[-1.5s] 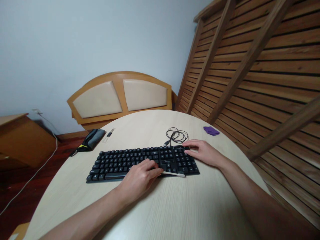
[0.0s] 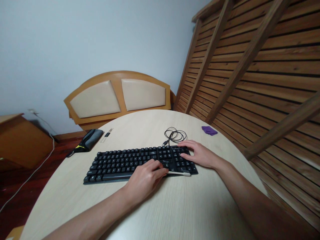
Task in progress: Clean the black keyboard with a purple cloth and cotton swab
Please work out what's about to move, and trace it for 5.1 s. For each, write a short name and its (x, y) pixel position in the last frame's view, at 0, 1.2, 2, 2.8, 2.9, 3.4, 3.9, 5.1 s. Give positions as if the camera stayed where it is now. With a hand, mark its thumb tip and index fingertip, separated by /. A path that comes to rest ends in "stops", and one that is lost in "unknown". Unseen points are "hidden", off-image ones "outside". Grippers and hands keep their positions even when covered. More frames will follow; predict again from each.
black keyboard: (141, 164) (151, 160) (152, 161) (151, 161) (151, 161) (151, 160) (151, 160) (145, 161)
white cleaning swab: (174, 173) (135, 176) (94, 175) (102, 168) (107, 166) (133, 164) (151, 162) (169, 154)
left hand: (163, 174)/(168, 173) (124, 174)/(130, 174) (85, 170)/(92, 173) (95, 165)/(99, 167) (100, 164)/(104, 165) (126, 161)/(131, 161) (144, 160)/(147, 159) (161, 175)/(165, 159)
right hand: (181, 154)/(176, 147) (189, 152)/(180, 145) (189, 151)/(181, 145) (189, 151)/(181, 145) (189, 151)/(181, 145) (190, 151)/(181, 145) (190, 151)/(181, 145) (169, 147)/(169, 155)

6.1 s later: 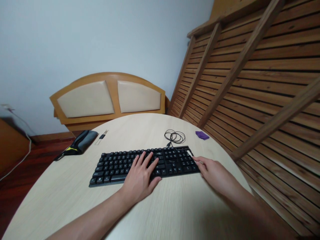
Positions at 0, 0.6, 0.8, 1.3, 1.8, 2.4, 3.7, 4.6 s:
white cleaning swab: (198, 163) (205, 180) (203, 174) (193, 157) (198, 164) (202, 171) (193, 163) (198, 169)
right hand: (197, 161)/(190, 160) (206, 181)/(199, 177) (204, 176)/(197, 172) (192, 155)/(187, 153) (196, 165)/(191, 161) (202, 173)/(195, 167) (191, 161)/(186, 158) (196, 171)/(191, 163)

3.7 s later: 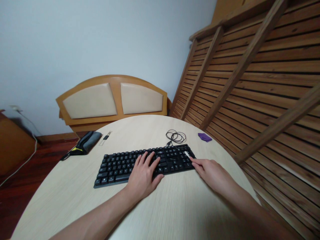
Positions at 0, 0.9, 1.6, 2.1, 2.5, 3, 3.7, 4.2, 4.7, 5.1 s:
white cleaning swab: (195, 165) (201, 171) (189, 161) (193, 166) (199, 177) (198, 177) (185, 165) (190, 174) (198, 187) (186, 161)
right hand: (194, 163)/(189, 160) (199, 172)/(194, 165) (183, 154)/(180, 149) (188, 162)/(184, 157) (192, 171)/(188, 166) (192, 170)/(187, 166) (182, 159)/(178, 153) (188, 169)/(183, 163) (194, 180)/(188, 172) (182, 155)/(178, 151)

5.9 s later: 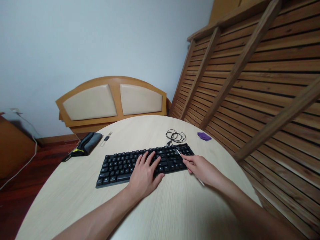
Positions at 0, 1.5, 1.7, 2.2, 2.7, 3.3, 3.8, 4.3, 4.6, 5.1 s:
white cleaning swab: (189, 165) (176, 155) (178, 157) (184, 167) (190, 183) (180, 163) (174, 157) (179, 166) (183, 175) (188, 188)
right hand: (183, 159)/(179, 155) (173, 150)/(170, 148) (174, 151)/(171, 149) (180, 162)/(175, 157) (186, 173)/(180, 168) (176, 157)/(172, 153) (170, 151)/(167, 151) (175, 160)/(171, 160) (179, 166)/(173, 165) (184, 179)/(179, 177)

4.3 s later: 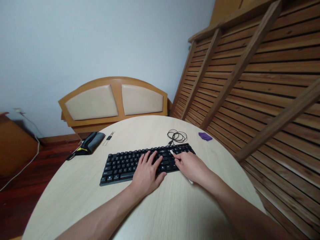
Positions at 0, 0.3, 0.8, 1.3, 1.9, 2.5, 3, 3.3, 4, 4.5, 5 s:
white cleaning swab: (181, 165) (185, 174) (190, 187) (175, 161) (177, 166) (189, 180) (190, 186) (182, 161) (179, 157) (185, 169) (192, 182)
left hand: (163, 173)/(162, 157) (163, 172)/(162, 156) (163, 173)/(162, 155) (153, 174)/(146, 149) (153, 180)/(147, 150) (157, 178)/(149, 150) stops
right hand: (177, 159)/(172, 160) (181, 166)/(175, 164) (186, 177)/(180, 176) (170, 154)/(168, 150) (175, 163)/(171, 160) (186, 172)/(180, 166) (185, 175)/(180, 170) (177, 155)/(174, 153) (175, 153)/(170, 156) (180, 163)/(174, 163) (185, 174)/(180, 179)

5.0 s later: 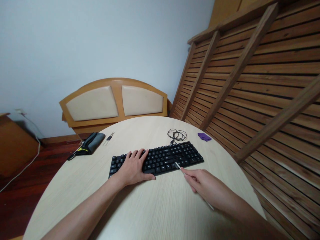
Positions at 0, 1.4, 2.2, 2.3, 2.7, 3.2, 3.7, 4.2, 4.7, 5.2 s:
black keyboard: (155, 162) (157, 162) (157, 162) (157, 161) (158, 161) (158, 161) (157, 161) (157, 160) (151, 151) (150, 148)
white cleaning swab: (190, 182) (173, 158) (173, 159) (171, 156) (171, 157) (174, 161) (180, 166) (176, 166) (166, 157) (166, 152)
right hand: (184, 174)/(179, 178) (168, 153)/(166, 155) (168, 154)/(166, 156) (166, 151)/(165, 154) (166, 152)/(164, 153) (169, 156)/(166, 158) (176, 162)/(174, 164) (171, 160)/(170, 162) (166, 156)/(160, 149) (168, 153)/(162, 148)

